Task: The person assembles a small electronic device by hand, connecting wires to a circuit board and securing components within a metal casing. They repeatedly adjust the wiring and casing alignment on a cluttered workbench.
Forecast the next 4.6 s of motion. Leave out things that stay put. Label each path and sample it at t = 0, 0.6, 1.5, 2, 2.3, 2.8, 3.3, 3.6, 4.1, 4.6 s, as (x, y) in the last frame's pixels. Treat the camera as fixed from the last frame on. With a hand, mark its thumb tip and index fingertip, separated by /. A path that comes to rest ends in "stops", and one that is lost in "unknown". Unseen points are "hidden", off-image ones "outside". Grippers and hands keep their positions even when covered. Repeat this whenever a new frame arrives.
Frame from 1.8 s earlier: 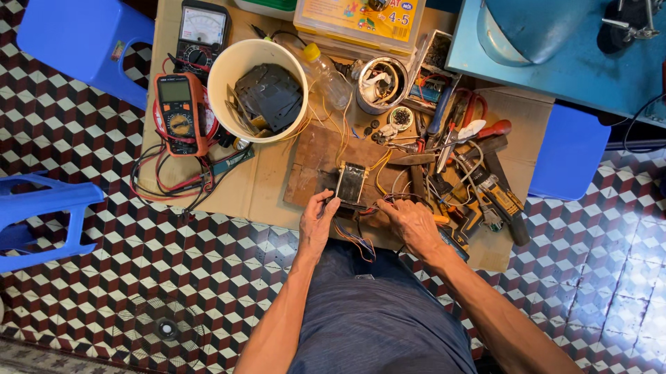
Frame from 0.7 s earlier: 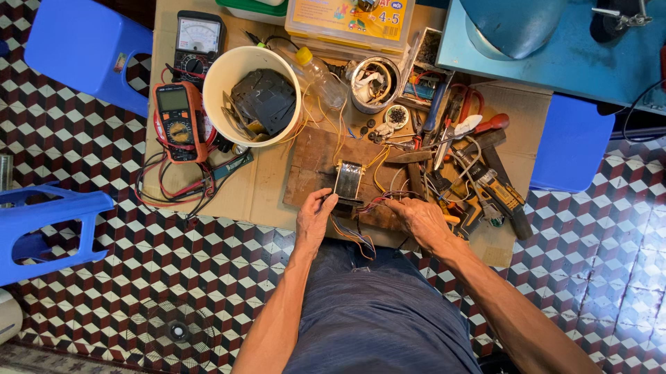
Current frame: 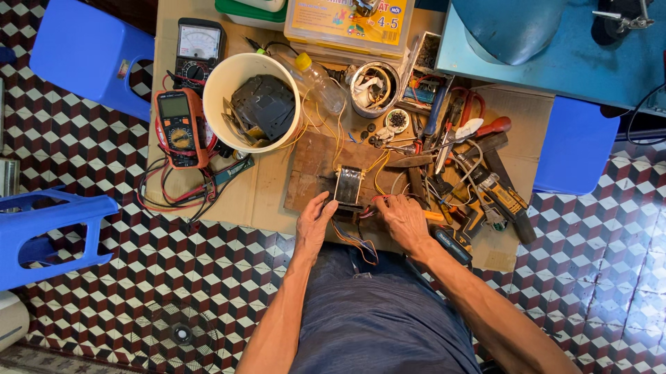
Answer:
small transformer with coloured wires: (348, 187) (349, 187) (348, 186) (344, 183) (341, 182) (329, 189) (334, 200) (334, 202) (344, 197) (343, 189)
knife with orange wooden handle: (429, 215) (426, 221) hidden hidden hidden (368, 176) (384, 183) (385, 185) (384, 237) (377, 238)
left hand: (334, 204)/(328, 194) (334, 204)/(325, 196) (328, 202)/(324, 193) (326, 202)/(325, 192) (330, 203)/(328, 195) (292, 193)/(326, 186) (288, 198)/(347, 213) (284, 192)/(344, 198) (315, 198)/(332, 191) (322, 190)/(318, 182)
right hand: (392, 216)/(380, 201) (386, 211)/(384, 209) (388, 219)/(393, 217) (332, 184)/(365, 194) (326, 184)/(358, 191) (339, 187)/(354, 197) (355, 202)/(369, 202) (359, 208)/(359, 197) (359, 215)/(362, 213) (384, 225)/(374, 226)

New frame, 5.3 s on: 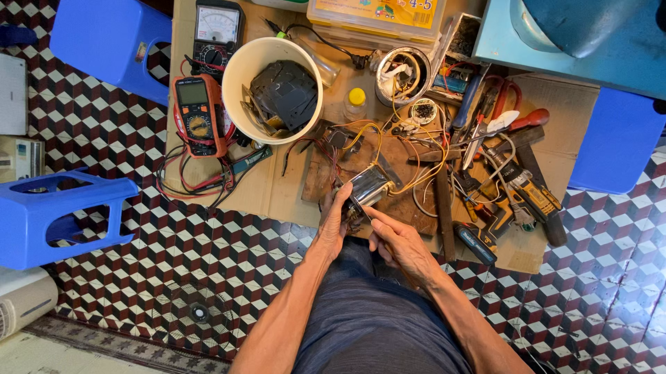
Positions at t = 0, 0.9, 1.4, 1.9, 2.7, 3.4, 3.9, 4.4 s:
knife with orange wooden handle: (390, 234) (395, 236) (394, 239) (400, 236) (402, 245) (402, 241) (403, 217) (393, 227)
left hand: (346, 188)/(347, 188) (345, 188)/(350, 185) (345, 188)/(343, 180) (359, 193)/(347, 184) (365, 199)/(342, 173) (361, 199)/(344, 175) (354, 193)/(348, 179) (353, 192)/(349, 183)
right hand: (376, 221)/(363, 207) (378, 224)/(367, 209) (382, 225)/(372, 212) (387, 225)/(380, 213) (387, 223)/(378, 212) (386, 214)/(376, 203) (380, 193)/(378, 197) (383, 217)/(386, 218)

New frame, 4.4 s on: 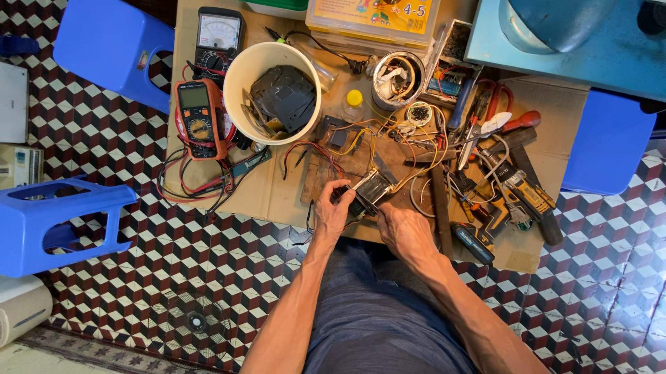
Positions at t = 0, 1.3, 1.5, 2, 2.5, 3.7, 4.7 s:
small transformer with coloured wires: (370, 190) (365, 187) (363, 187) (359, 186) stops
knife with orange wooden handle: (391, 224) (386, 224) (412, 237) (345, 116) (380, 125) (360, 78) (411, 170)
dark E-shaped steel plate: hidden (370, 209) (390, 223) (272, 94) (272, 94) hidden hidden
dark E-shaped steel plate: (332, 133) (332, 133) (332, 133) (332, 133) (332, 133) (298, 97) (278, 90)
left hand: (353, 191)/(348, 182) (344, 193)/(341, 186) (343, 195)/(340, 189) (342, 191)/(338, 185) (335, 203)/(331, 197) stops
right hand: (382, 215)/(385, 216) (379, 225)/(379, 215) (408, 240)/(405, 231) (334, 124)/(343, 130) (368, 132)/(373, 130) (329, 86)/(333, 104) (387, 162)/(394, 156)

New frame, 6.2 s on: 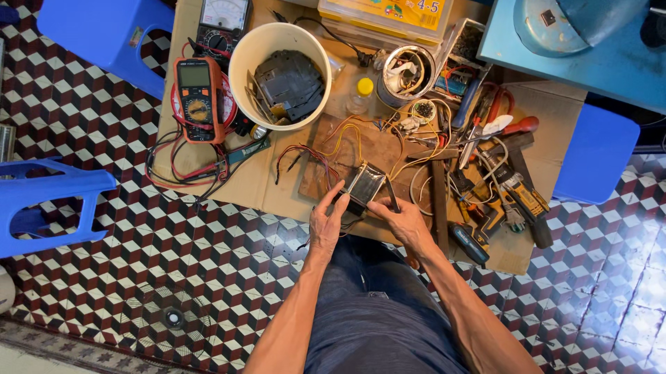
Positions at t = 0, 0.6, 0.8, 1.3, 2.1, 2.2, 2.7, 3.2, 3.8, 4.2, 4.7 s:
knife with orange wooden handle: (399, 215) (393, 218) (389, 216) (398, 215) (376, 210) (373, 212) (391, 228) (388, 221) (395, 229) (397, 237) (398, 228)
dark E-shaped steel plate: hidden hidden hidden hidden (346, 187) (346, 189) (341, 186) (318, 162) (269, 78) (269, 78) hidden
left hand: (346, 197)/(344, 184) (347, 194)/(342, 184) (348, 195)/(343, 185) (348, 187)/(345, 177) (334, 179)/(336, 176) (333, 180)/(334, 177) (320, 174)/(319, 172) (302, 156)/(300, 147) (360, 182)/(350, 164) (366, 196)/(347, 184) (364, 200)/(345, 184)
right hand: (374, 204)/(377, 209) (375, 205)/(377, 201) (377, 214)/(373, 201) (376, 199)/(377, 190) (370, 214)/(374, 199) (367, 212)/(368, 197) (374, 217)/(368, 199) (384, 222)/(382, 207) (386, 217)/(382, 209) (389, 210)/(381, 214) (389, 207)/(383, 211)

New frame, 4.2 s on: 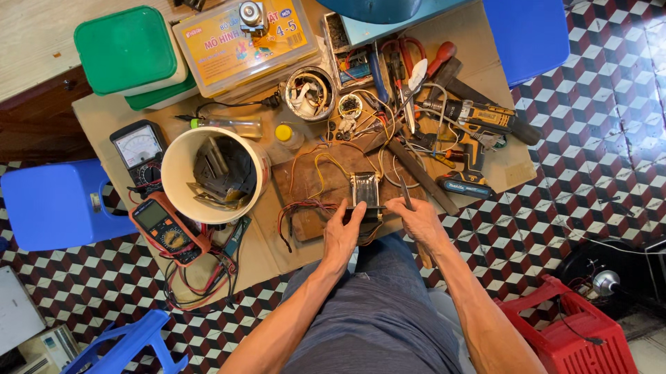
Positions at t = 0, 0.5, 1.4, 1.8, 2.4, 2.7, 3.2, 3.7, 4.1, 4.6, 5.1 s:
knife with orange wooden handle: (413, 220) (409, 212) (408, 219) (416, 220) (422, 202) (437, 192) (420, 201) (405, 209) (407, 214) (415, 212) (422, 210)
dark E-shaped steel plate: hidden hidden hidden (391, 213) (402, 198) (404, 181) (205, 157) hidden hidden hidden hidden
left hand: (364, 206)/(344, 200) (365, 209)/(342, 201) (357, 219)/(346, 204) (361, 220)/(353, 207) (360, 222)/(354, 208) (364, 216)/(355, 205) (364, 210)/(358, 209) (356, 213)/(351, 208) (354, 216)/(349, 212) (378, 227)/(346, 208) (392, 213)/(344, 202)
right hand: (391, 204)/(387, 208) (390, 199)/(388, 204) (397, 218)/(381, 204) (404, 215)/(393, 202) (410, 202)/(405, 193) (414, 194)/(420, 194) (313, 172)/(314, 163) (380, 211)/(383, 214) (375, 211)/(383, 213) (386, 205)/(384, 210) (400, 210)/(387, 209)

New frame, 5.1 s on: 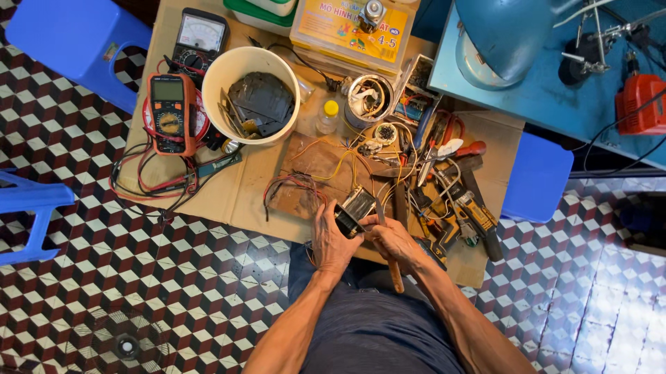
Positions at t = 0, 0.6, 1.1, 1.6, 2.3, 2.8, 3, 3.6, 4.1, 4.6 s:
small transformer with coloured wires: (356, 209) (347, 176) (361, 159) (356, 171) (318, 172) (287, 175) (270, 180) (300, 177) (354, 179) (371, 169)
knife with orange wooden handle: (388, 244) (418, 253) (406, 208) (408, 204) (353, 208) (392, 214) (382, 189) (345, 212) (395, 210) (395, 222)
dark E-shaped steel plate: hidden hidden hidden hidden hidden hidden (329, 169) (244, 102) hidden hidden
left hand: (363, 234)/(333, 199) (336, 178)/(336, 177) (339, 154)/(357, 164) (326, 166)/(351, 171) (288, 175)/(320, 178) (258, 184)/(286, 183) (247, 190)/(270, 186) (277, 191)/(289, 170) (335, 186)/(348, 177) (354, 172)/(362, 174)
right hand: (372, 233)/(361, 227) (409, 240)/(396, 236) (384, 194)/(370, 175) (388, 201)/(387, 186) (345, 206)/(348, 194) (389, 216)/(389, 203) (357, 190)/(360, 184) (314, 210)/(315, 202) (375, 201)/(370, 211) (394, 218)/(387, 200)

